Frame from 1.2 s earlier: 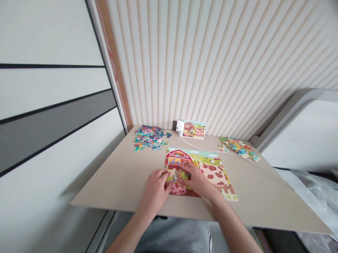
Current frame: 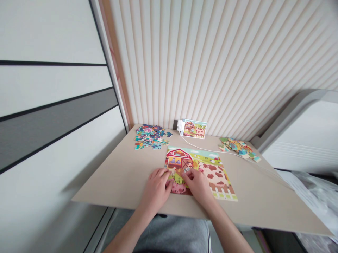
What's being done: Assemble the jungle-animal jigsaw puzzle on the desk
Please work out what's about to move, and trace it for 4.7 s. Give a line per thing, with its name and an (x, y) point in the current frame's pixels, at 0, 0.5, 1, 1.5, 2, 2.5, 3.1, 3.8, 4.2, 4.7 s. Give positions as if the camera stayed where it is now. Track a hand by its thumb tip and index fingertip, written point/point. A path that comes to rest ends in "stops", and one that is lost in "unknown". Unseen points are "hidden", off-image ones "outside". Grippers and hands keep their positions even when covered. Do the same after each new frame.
left hand: (171, 179)/(174, 173) (171, 180)/(177, 175) (172, 181)/(177, 175) (172, 180)/(176, 174) (171, 181)/(175, 179) (172, 180)/(177, 176) (172, 181)/(177, 174) (188, 176)/(189, 163) (194, 180)/(197, 166) (186, 175)/(191, 164)
right hand: (183, 173)/(186, 179) (182, 175)/(182, 177) (180, 177)/(177, 175) (180, 182)/(177, 174) (179, 182)/(177, 177) (181, 181)/(178, 175) (181, 182)/(178, 170) (214, 168)/(214, 158) (209, 169)/(208, 159) (205, 173)/(203, 162)

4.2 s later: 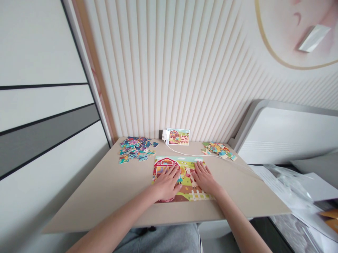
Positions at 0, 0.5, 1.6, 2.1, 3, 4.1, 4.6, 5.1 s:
farm jigsaw puzzle: (184, 178) (181, 177) (181, 176) (181, 176) (181, 176) (189, 172) (196, 172) (203, 175)
white charging cable: (198, 155) (198, 155) (198, 155) (198, 155) (198, 155) (207, 155) (208, 158) (213, 155)
left hand: (181, 186)/(183, 171) (173, 182)/(177, 170) (142, 199)/(149, 185) (144, 197)/(151, 186) (143, 201)/(149, 185) (167, 186)/(174, 170) (174, 185)/(180, 169) (182, 191)/(187, 174)
right hand: (194, 174)/(193, 164) (190, 177)/(188, 168) (212, 190)/(212, 181) (212, 189)/(212, 180) (219, 192)/(217, 186) (233, 163)/(232, 166) (231, 163)/(231, 166) unknown

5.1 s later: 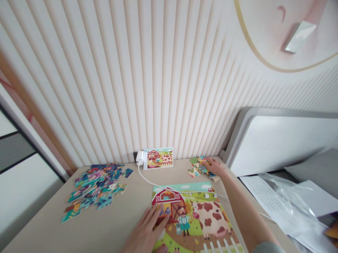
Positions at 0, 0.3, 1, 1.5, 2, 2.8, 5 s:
farm jigsaw puzzle: (189, 216) (198, 219) (203, 222) stops
large bunch of jungle puzzle pieces: (204, 168) (201, 168) (191, 173) (192, 173) (192, 172) (191, 173) (187, 172)
left hand: (162, 245)/(169, 216) (170, 251)/(177, 219) outside/(183, 220) (172, 209)/(178, 197) (172, 196)/(178, 191) (186, 184)/(187, 174) unknown

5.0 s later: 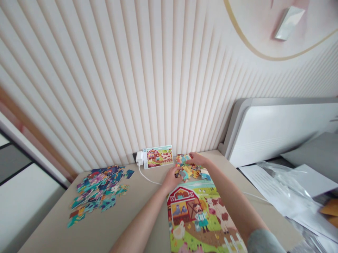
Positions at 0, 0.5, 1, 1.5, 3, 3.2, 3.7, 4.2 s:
large bunch of jungle puzzle pieces: (187, 168) (187, 158) (140, 213) (134, 214) (141, 215) stops
small bunch of jungle puzzle pieces: hidden hidden (189, 170) (189, 170) (189, 167) (186, 172) (184, 175) (182, 174)
right hand: (185, 164)/(187, 159) (189, 154)/(193, 151) (148, 220)/(149, 202) (133, 233)/(138, 194) (191, 167)/(192, 156) (185, 174)/(186, 164) (184, 178)/(185, 170) (181, 178)/(181, 169)

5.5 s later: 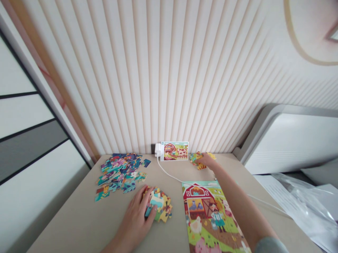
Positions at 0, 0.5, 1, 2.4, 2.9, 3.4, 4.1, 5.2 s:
small bunch of jungle puzzle pieces: (198, 161) (197, 162) (197, 161) (168, 207) stops
few jungle puzzle pieces: (212, 156) (212, 156) (212, 156) (212, 156) (217, 171) (215, 164) (211, 158) (155, 192)
right hand: (194, 160)/(197, 158) (192, 158)/(196, 158) (194, 157)/(197, 154) (199, 166)/(197, 164) (216, 177)/(219, 172) (213, 166)/(216, 163) (209, 151)/(211, 150) (153, 201)/(156, 185)

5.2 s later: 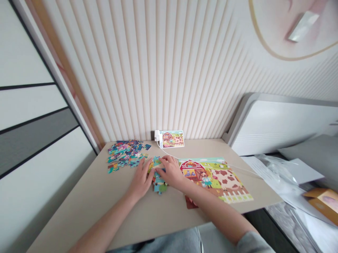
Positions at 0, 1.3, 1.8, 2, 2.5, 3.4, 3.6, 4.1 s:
farm jigsaw puzzle: (210, 179) (215, 170) (214, 156) (216, 153) (216, 151) (214, 149) stops
left hand: (153, 169)/(153, 159) (208, 193)/(212, 184) (212, 172)/(214, 167) (210, 167)/(214, 164) (211, 174)/(209, 167) (211, 173)/(206, 161) (211, 173)/(206, 162) (204, 181)/(203, 170)
right hand: (156, 169)/(158, 159) (236, 162)/(234, 160) (231, 166)/(229, 165) (230, 166)/(228, 164) (228, 167)/(225, 163) (227, 162)/(225, 160) (230, 159)/(227, 159) (223, 162)/(220, 159)

